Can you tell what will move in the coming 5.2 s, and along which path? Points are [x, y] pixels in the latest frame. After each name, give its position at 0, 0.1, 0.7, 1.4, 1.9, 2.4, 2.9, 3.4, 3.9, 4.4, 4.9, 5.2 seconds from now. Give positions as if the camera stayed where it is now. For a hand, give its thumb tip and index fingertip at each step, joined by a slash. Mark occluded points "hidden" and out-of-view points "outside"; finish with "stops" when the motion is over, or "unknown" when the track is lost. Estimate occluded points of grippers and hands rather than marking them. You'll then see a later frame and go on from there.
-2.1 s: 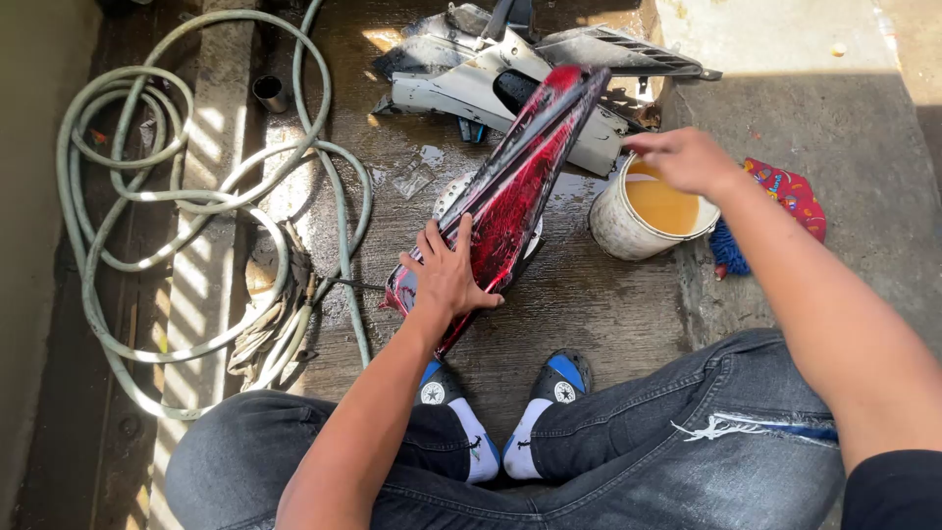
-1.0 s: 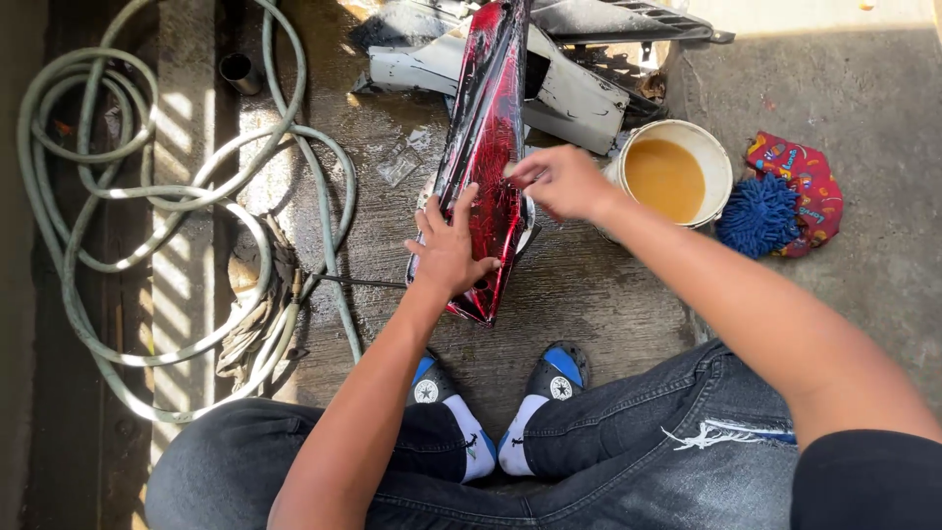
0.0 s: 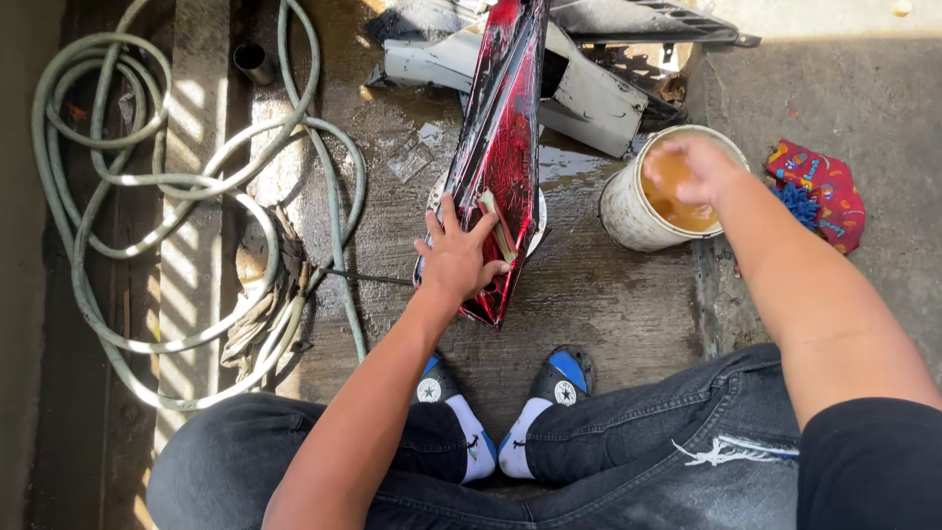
small folded piece of sandpaper: [497, 225] [497, 225] [493, 203] [495, 204] [493, 210] [496, 187] [497, 196] [498, 205] [499, 214] [520, 200] [517, 232] [517, 237]
left hand: [507, 267]/[493, 219] [508, 266]/[493, 218] [510, 267]/[497, 214] [511, 292]/[472, 216] [511, 294]/[470, 211] [505, 292]/[472, 211] [506, 289]/[471, 212] stops
right hand: [665, 142]/[655, 149] [626, 128]/[618, 140] [505, 217]/[494, 208] [508, 239]/[493, 207] [499, 243]/[485, 217] [508, 206]/[494, 189] [511, 198]/[493, 179] [512, 231]/[479, 216] [525, 225]/[492, 209] [540, 219]/[512, 196] [540, 253]/[514, 231] [540, 257]/[513, 238]

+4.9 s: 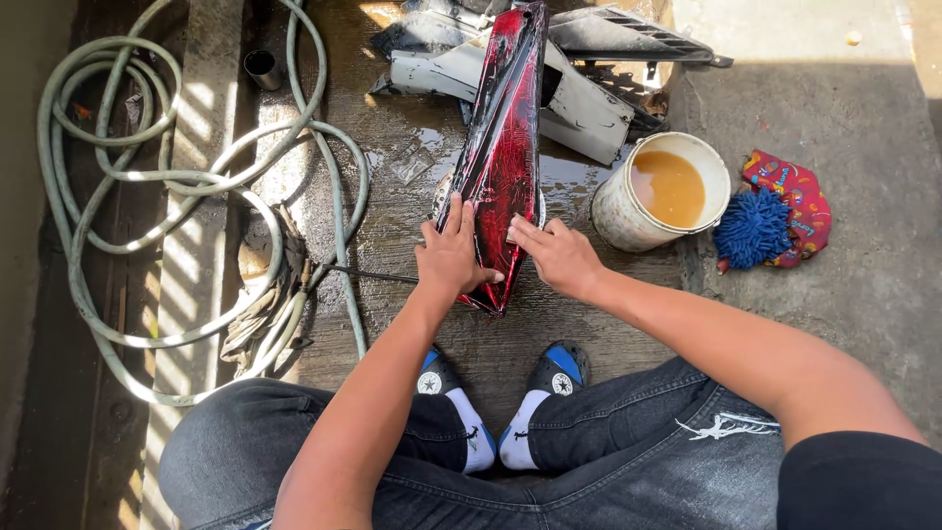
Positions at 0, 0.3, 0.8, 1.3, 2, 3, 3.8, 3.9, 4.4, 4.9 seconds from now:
small folded piece of sandpaper: [515, 227] [515, 231] [529, 204] [530, 206] [529, 200] [514, 197] [507, 201] [504, 221] [502, 217] [512, 189]
right hand: [537, 247]/[512, 226] [537, 251]/[511, 233] [542, 221]/[520, 203] [544, 228]/[525, 208] [543, 221]/[523, 199] [535, 212]/[512, 197] [525, 223]/[503, 201] [528, 242]/[501, 221] [527, 233]/[502, 214] [531, 206]/[509, 187]

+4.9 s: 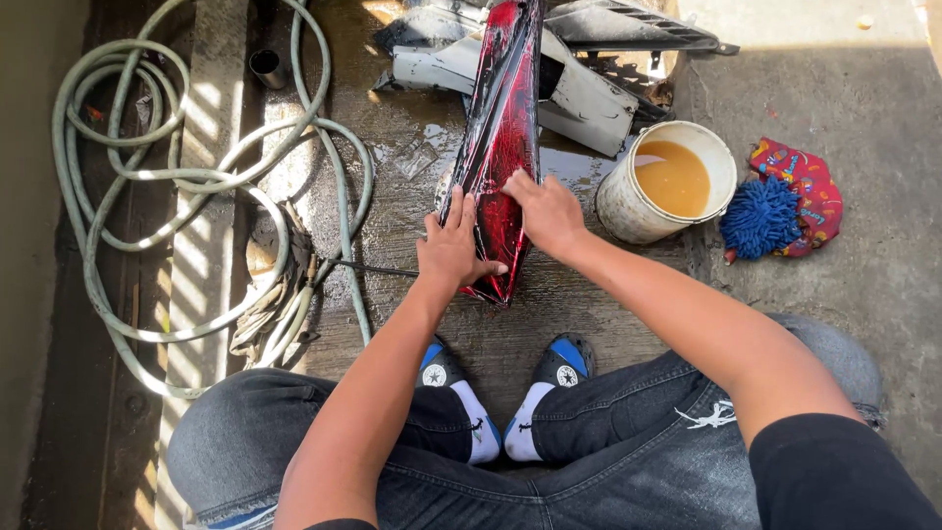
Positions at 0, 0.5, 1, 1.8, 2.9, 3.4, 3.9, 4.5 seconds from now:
small folded piece of sandpaper: [511, 184] [517, 186] [529, 193] hidden hidden hidden hidden hidden
right hand: [530, 200]/[507, 182] [541, 199]/[515, 188] [547, 208]/[526, 195] [543, 190]/[521, 178] [514, 231]/[491, 228] [506, 262]/[483, 259] [503, 240]/[477, 237] [501, 223]/[478, 222]

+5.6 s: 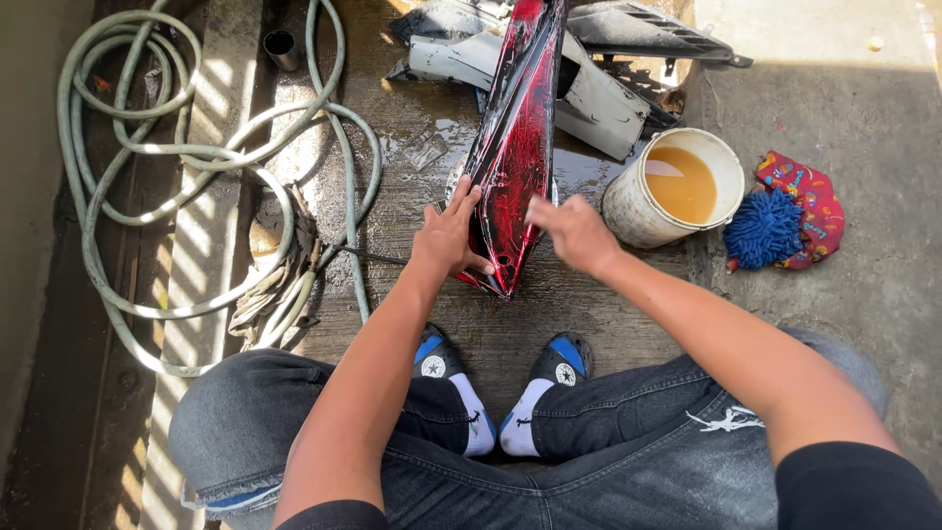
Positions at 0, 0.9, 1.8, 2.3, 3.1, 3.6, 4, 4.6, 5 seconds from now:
small folded piece of sandpaper: [533, 211] [511, 255] [511, 248] [512, 260] hidden hidden hidden [534, 217] [537, 219]
right hand: [549, 217]/[524, 214] [530, 264]/[503, 262] [533, 253]/[501, 255] [533, 267]/[507, 271] [523, 289]/[510, 295] [525, 282]/[516, 285] [529, 285]/[515, 286] [553, 228]/[528, 223] [552, 230]/[528, 226]

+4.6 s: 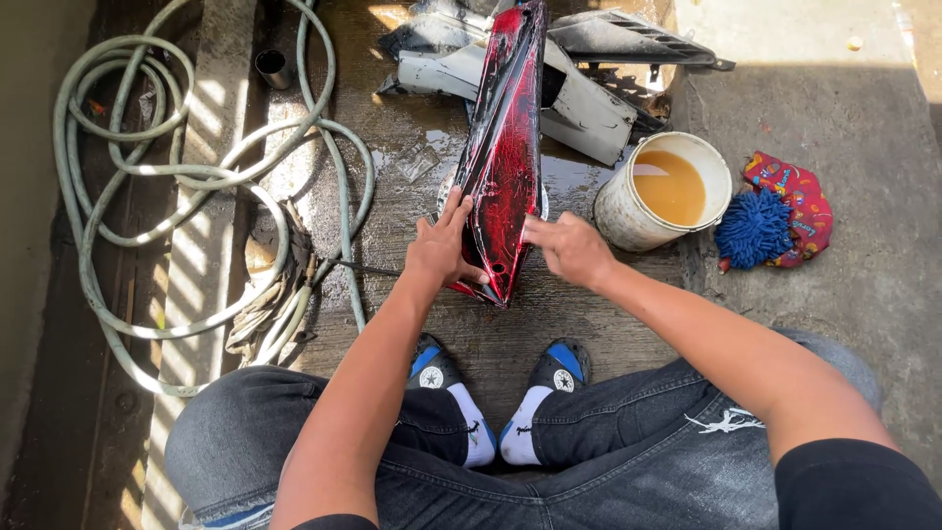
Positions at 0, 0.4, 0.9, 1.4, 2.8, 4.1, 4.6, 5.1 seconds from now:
small folded piece of sandpaper: [527, 227] [530, 229] [519, 246] [530, 216] [536, 213] [521, 259] [526, 242] [516, 282]
right hand: [546, 237]/[522, 233] [545, 239]/[521, 236] [535, 249]/[511, 248] [545, 227]/[522, 221] [545, 223]/[534, 217] [531, 267]/[520, 262] [538, 252]/[524, 247] [523, 288]/[513, 285]

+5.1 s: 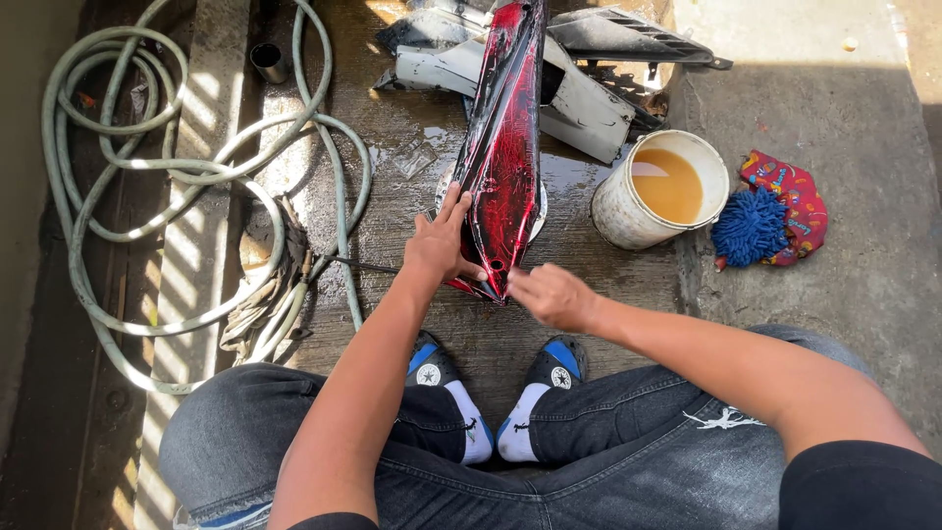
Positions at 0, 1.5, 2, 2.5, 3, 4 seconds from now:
small folded piece of sandpaper: [512, 280] [511, 281] [520, 255] [513, 281] [520, 254] [513, 268]
right hand: [519, 286]/[509, 283] [520, 288]/[512, 287] [527, 264]/[521, 260] [519, 292]/[513, 292] [527, 267]/[521, 264] [519, 281]/[516, 280]

